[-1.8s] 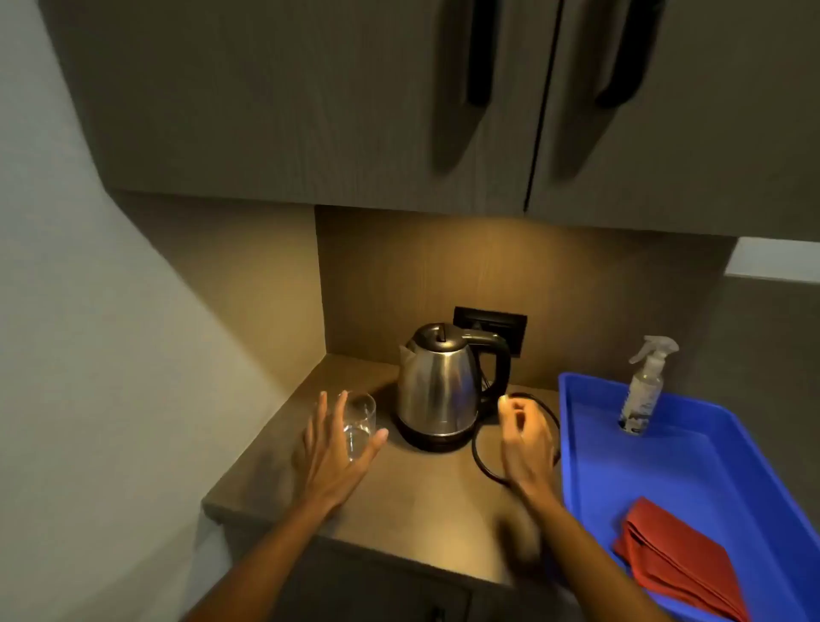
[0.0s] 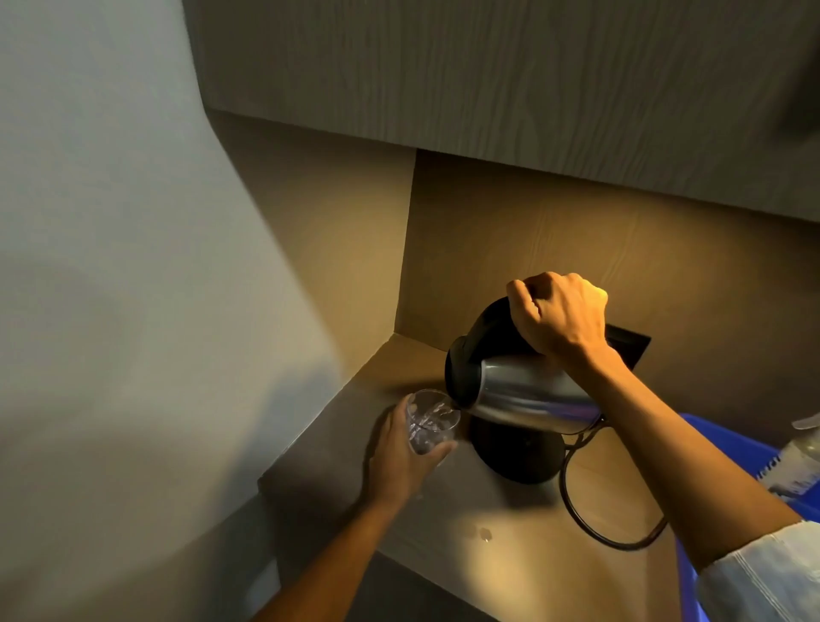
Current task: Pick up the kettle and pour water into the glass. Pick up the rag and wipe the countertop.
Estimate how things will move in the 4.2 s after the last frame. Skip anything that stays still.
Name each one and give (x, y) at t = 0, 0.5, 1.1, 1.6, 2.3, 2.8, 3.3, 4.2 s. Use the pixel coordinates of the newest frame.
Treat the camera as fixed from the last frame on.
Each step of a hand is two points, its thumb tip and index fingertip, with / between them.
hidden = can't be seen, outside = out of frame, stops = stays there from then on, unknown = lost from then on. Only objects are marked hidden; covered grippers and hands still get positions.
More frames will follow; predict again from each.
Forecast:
stainless steel electric kettle: (528, 380) (529, 378) (530, 375) (540, 395) (535, 400) stops
folded red rag: outside outside outside outside outside outside outside (536, 540)
left hand: (457, 444)/(410, 395) (458, 447)/(412, 395) (458, 447)/(412, 395) (460, 450)/(412, 397) (461, 444)/(403, 391) (650, 534)/(665, 517) outside/(806, 557) (457, 459)/(394, 401)

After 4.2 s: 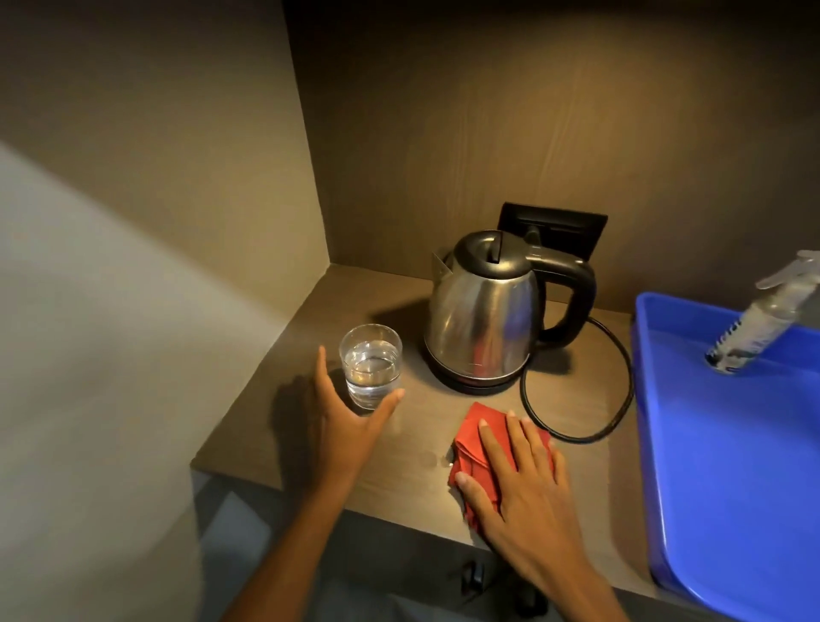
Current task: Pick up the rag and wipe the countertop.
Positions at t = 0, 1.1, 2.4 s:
clear drinking glass: (372, 367) (274, 371) (343, 380)
folded red rag: (493, 459) (334, 423) (668, 487)
left hand: (403, 394)/(323, 345) (315, 384)/(244, 344) (593, 422)/(580, 371)
right hand: (465, 469)/(488, 414) (320, 446)/(314, 406) (655, 418)/(676, 389)

